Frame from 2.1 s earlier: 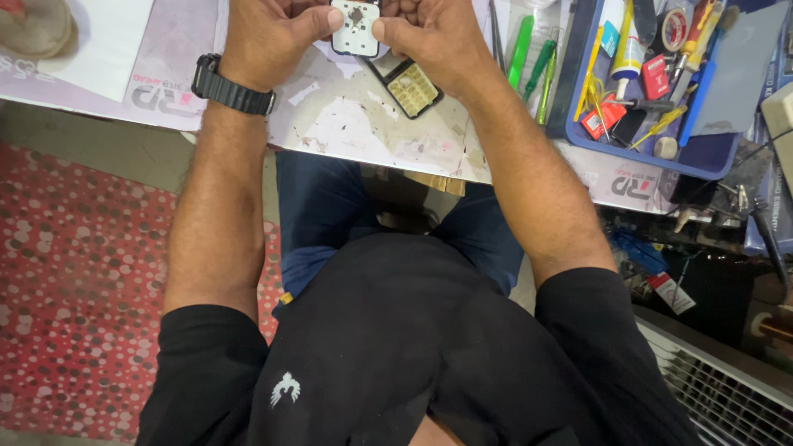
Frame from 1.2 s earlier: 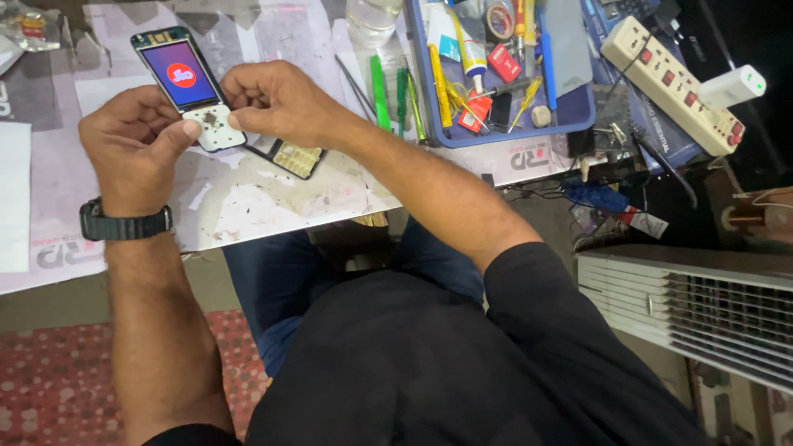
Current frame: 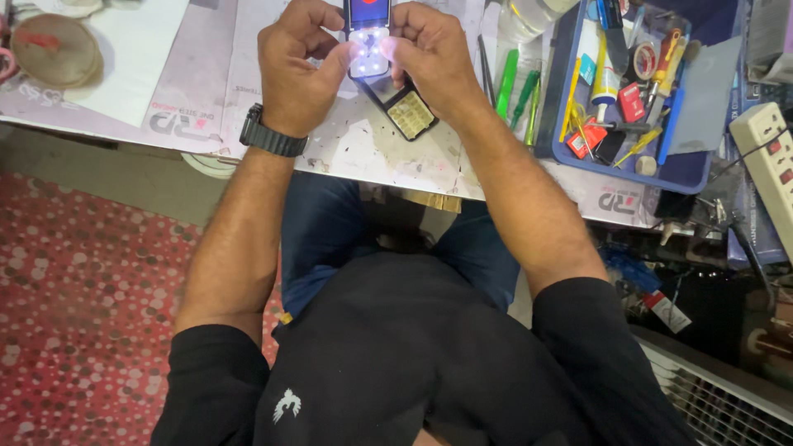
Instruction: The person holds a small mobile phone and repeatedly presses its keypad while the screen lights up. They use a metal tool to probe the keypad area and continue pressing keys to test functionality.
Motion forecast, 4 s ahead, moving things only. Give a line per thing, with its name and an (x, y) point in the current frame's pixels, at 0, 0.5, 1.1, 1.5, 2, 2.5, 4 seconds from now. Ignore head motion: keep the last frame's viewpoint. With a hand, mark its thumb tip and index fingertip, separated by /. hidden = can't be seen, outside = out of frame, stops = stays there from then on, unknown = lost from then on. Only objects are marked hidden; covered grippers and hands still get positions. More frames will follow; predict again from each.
small mobile phone with exposed white keypad: (368, 27) (365, 40) (368, 7) (369, 11) (366, 19) (368, 22) (362, 40)
left hand: (356, 44)/(340, 25) (343, 40)/(337, 40) (356, 37)/(337, 19) (354, 39)/(335, 22) (351, 38)/(332, 21) (350, 40)/(333, 16) (345, 44)/(337, 42)

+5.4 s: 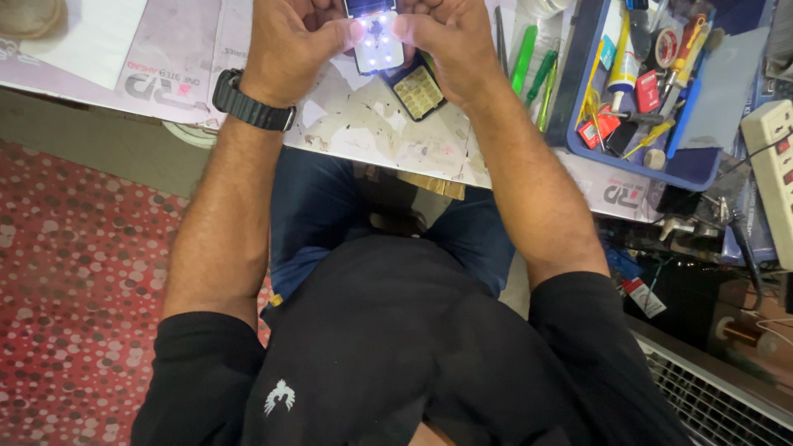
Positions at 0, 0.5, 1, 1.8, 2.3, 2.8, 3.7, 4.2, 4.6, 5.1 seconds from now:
small mobile phone with exposed white keypad: (374, 22) (385, 40) (383, 43) (380, 43) (377, 35) (378, 35) (379, 39) (371, 34) stops
left hand: (359, 29)/(342, 23) (373, 56)/(363, 36) (371, 55)/(374, 38) (367, 54)/(366, 36) (365, 45)/(337, 42) (352, 43)/(345, 40) (353, 39)/(350, 43) (339, 20)/(331, 37) stops
right hand: (399, 25)/(396, 16) (397, 18)/(398, 4) outside/(416, 6) outside/(422, 11) (399, 28)/(401, 23) (402, 23)/(404, 25) (406, 25)/(404, 26) (401, 35)/(400, 26) stops

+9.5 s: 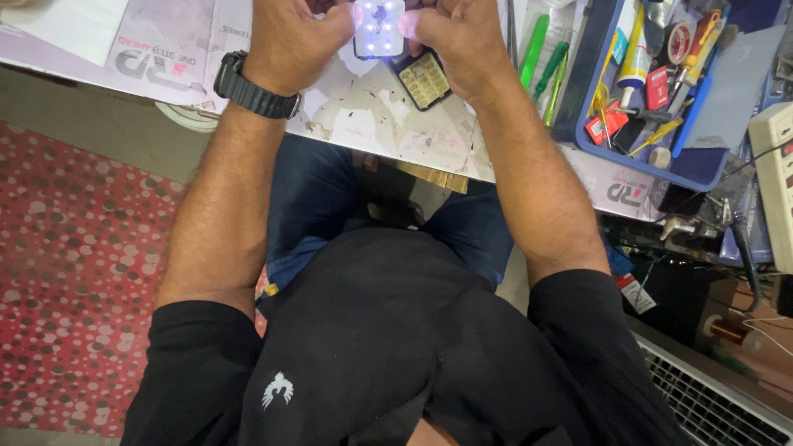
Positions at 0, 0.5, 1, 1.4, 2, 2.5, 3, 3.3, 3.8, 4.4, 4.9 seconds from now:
small mobile phone with exposed white keypad: (378, 19) (378, 19) (379, 20) (378, 12) (378, 13) (379, 12) (381, 7) outside outside outside outside
right hand: (407, 24)/(402, 8) (406, 24)/(399, 9) (407, 25)/(403, 9) (406, 24)/(403, 6) (406, 24)/(403, 6) (406, 22)/(403, 7) (408, 21)/(403, 1) (406, 20)/(406, 6) (408, 7)/outside (408, 8)/outside (395, 17)/(394, 3)

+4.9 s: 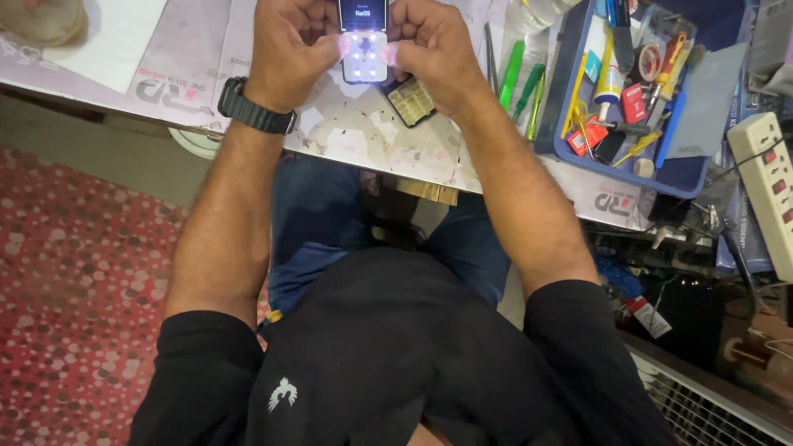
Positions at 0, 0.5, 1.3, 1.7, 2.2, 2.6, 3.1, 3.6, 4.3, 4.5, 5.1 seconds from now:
small mobile phone with exposed white keypad: (364, 28) (363, 32) (362, 39) (364, 47) (365, 36) (364, 35) (368, 38) (365, 46) (368, 33) (371, 14) (366, 32)
left hand: (347, 38)/(346, 24) (345, 39)/(336, 38) (346, 40)/(333, 37) (338, 35)/(323, 48) (346, 38)/(331, 42) (348, 44)/(348, 36) (355, 46)/(347, 41) (342, 47)/(338, 51) (350, 40)/(332, 32) (357, 39)/outside (355, 45)/(357, 17)
right hand: (385, 51)/(384, 39) (386, 54)/(391, 45) (384, 55)/(385, 39) (388, 56)/(384, 45) (386, 58)/(392, 48) (385, 59)/(391, 52) (385, 57)/(391, 49) (389, 57)/(387, 39) (396, 58)/(401, 48) (391, 52)/(392, 43) (402, 39)/(388, 48)

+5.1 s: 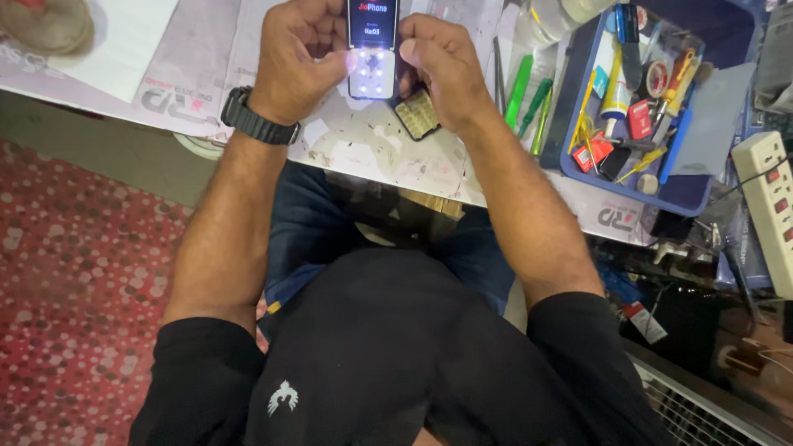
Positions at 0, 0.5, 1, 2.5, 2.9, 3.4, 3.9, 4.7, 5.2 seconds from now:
small mobile phone with exposed white keypad: (372, 40) (369, 44) (371, 46) (373, 50) (374, 51) (372, 52) (374, 53) (385, 67) (387, 72)
left hand: (359, 52)/(363, 24) (352, 52)/(346, 43) (353, 53)/(344, 47) (352, 49)/(347, 50) (352, 50)/(348, 51) (350, 50)/(349, 53) (355, 52)/(350, 52) (368, 73)/(364, 57) (367, 81)/(378, 53)
right hand: (408, 48)/(394, 56) (400, 50)/(390, 52) (399, 52)/(392, 57) (402, 49)/(395, 52) (402, 48)/(397, 54) (401, 50)/(397, 56) (402, 44)/(396, 52) (401, 29)/(396, 38) (389, 31)/(391, 41)

